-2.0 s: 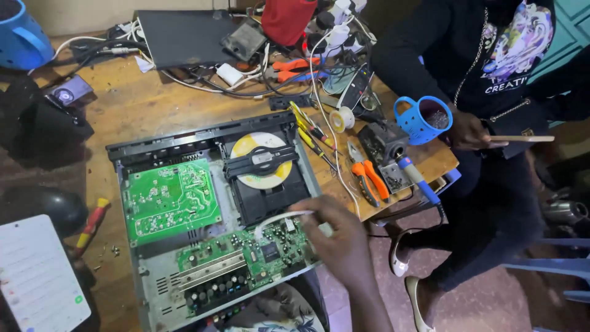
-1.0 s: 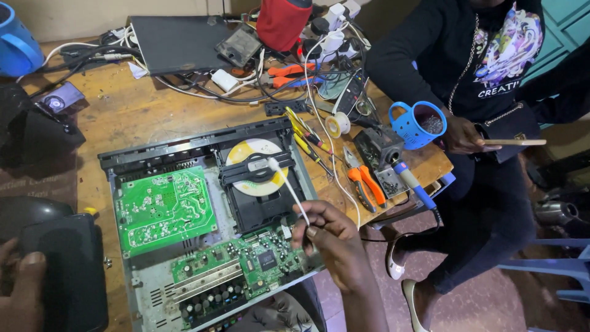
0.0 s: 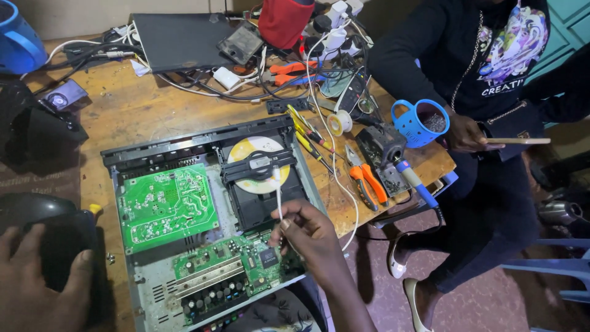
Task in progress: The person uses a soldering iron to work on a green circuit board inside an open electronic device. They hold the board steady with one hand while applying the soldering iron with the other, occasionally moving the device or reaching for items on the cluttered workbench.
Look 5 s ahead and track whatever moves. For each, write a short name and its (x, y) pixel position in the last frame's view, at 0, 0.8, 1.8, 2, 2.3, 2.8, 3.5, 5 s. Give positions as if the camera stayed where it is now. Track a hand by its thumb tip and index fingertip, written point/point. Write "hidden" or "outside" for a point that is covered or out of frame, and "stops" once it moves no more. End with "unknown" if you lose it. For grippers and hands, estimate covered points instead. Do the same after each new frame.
white charging cable: (280, 214) (305, 197) (281, 201) (280, 200) (283, 199) (282, 199) (279, 198) (332, 197)
left hand: (86, 254)/(37, 226) (165, 242)/(162, 217) (175, 242)/(147, 201) (175, 242)/(142, 199) (176, 241)/(133, 198) (179, 240)/(139, 197) (176, 241)/(140, 197) (176, 237)/(145, 198)
right hand: (283, 221)/(275, 215) (304, 197)/(295, 194) (282, 208)/(281, 185) (279, 209)/(280, 185) (283, 206)/(286, 181) (281, 207)/(283, 184) (279, 206)/(279, 185) (342, 213)/(329, 194)

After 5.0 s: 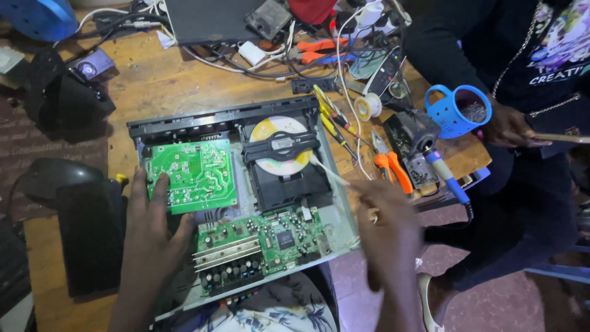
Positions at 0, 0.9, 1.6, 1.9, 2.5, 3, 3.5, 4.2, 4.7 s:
black smartphone: (90, 238) (90, 238) (90, 238) (90, 238) (90, 238) (102, 240) (97, 223) (103, 261) (75, 292)
white charging cable: (352, 186) (365, 173) stops
green circuit board: (191, 176) (191, 176) (201, 182) (203, 187) (205, 192) (193, 197) (193, 197) (193, 197) (202, 193)
blue soldering iron: (445, 173) (445, 173) (445, 173) (445, 173) (465, 182) (455, 182) (406, 194) (289, 222) (305, 225)
left hand: (193, 215)/(165, 174) (190, 215)/(163, 175) (202, 220)/(177, 190) (202, 229)/(183, 202) (197, 239)/(182, 201) (100, 210)/(83, 190) (131, 228)/(66, 191) (125, 265)/(82, 230) (212, 232)/(178, 170)
right hand: (363, 204)/(351, 183) (368, 222)/(352, 211) (359, 222)/(340, 209) (410, 191)/(414, 183) (482, 184)/(476, 173) (477, 193)/(468, 185) unknown

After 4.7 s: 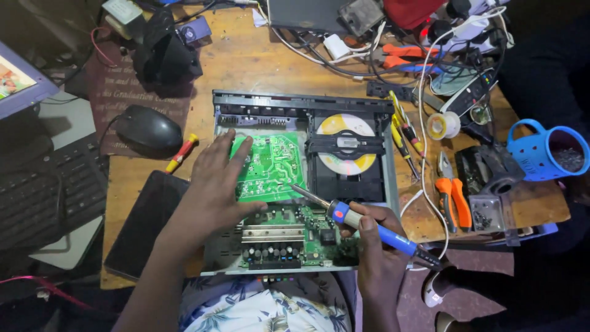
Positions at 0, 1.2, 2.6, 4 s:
blue soldering iron: (364, 224) (347, 221) (382, 223) (375, 222)
left hand: (265, 207)/(250, 141) (267, 207)/(248, 146) (240, 32)/(248, 31) (266, 165)/(271, 173)
right hand: (365, 216)/(354, 210) (358, 208)/(347, 201) (374, 209)/(362, 200) (381, 214)/(367, 203)

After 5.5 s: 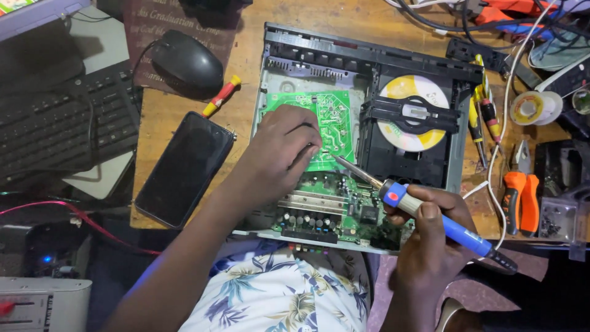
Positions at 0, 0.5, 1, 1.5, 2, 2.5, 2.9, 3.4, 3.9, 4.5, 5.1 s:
blue soldering iron: (426, 214) (415, 208) (416, 209) (417, 210) (416, 210) (417, 209) (414, 214) (414, 215) (414, 215) (429, 214) (561, 277)
short piece of solder wire: (324, 150) (320, 150) (321, 150) (321, 150) (321, 150) (321, 150) (319, 150) (319, 150) (320, 149) (275, 86) hidden
left hand: (314, 145)/(315, 149) (311, 144)/(314, 148) (311, 145)/(314, 148) (311, 145)/(315, 149) (312, 145)/(314, 148) (313, 144)/(314, 147) (310, 144)/(314, 146) (310, 144)/(315, 146) (312, 143)/(315, 146) (290, 71)/(289, 80) (363, 150)/(361, 145)
right hand: (426, 204)/(414, 194) (417, 203)/(405, 190) (418, 204)/(405, 189) (419, 205)/(404, 189) (419, 204)/(403, 189) (421, 206)/(404, 190) (409, 211)/(408, 197) (408, 213)/(408, 198) (409, 213)/(407, 198) (428, 208)/(423, 195) (546, 249)/(546, 241)

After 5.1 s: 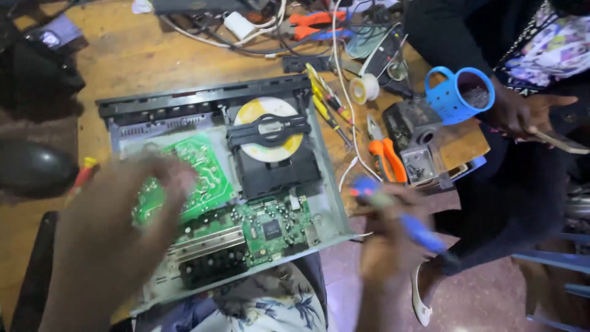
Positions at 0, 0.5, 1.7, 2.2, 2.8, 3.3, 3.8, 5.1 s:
blue soldering iron: (396, 214) (483, 191) (440, 167) stops
open DVD player: (229, 192) (229, 192) (224, 191) (231, 221) (233, 213) (230, 211) (237, 192) (230, 178)
right hand: (377, 198)/(380, 190) (488, 188)/(483, 182) (328, 120)/(326, 97) (343, 117)/(351, 101) (347, 183)/(341, 173) (331, 205)/(330, 180) (334, 167)/(331, 148) (181, 12)/outside

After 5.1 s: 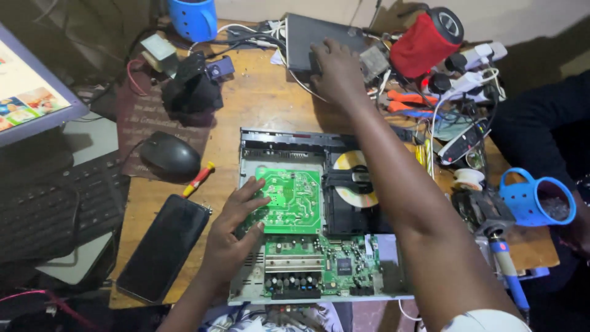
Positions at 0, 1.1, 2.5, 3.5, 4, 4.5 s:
open DVD player: (323, 217) (323, 217) (323, 217) (323, 217) (323, 217) (314, 227)
flat dark gray device: (318, 44) (367, 29) (316, 48) stops
small dusty gray box: (372, 63) hidden (380, 68) (385, 72) stops
left hand: (263, 223)/(272, 201) (262, 219)/(274, 204) (263, 218)/(275, 204) (263, 220)/(275, 207) (264, 221)/(276, 211) (249, 242)/(263, 215)
right hand: (315, 76)/(316, 49) (369, 50)/(373, 53) (367, 99)/(375, 74) (406, 100)/(399, 90) (415, 217)/(410, 207) (406, 257)/(403, 232)

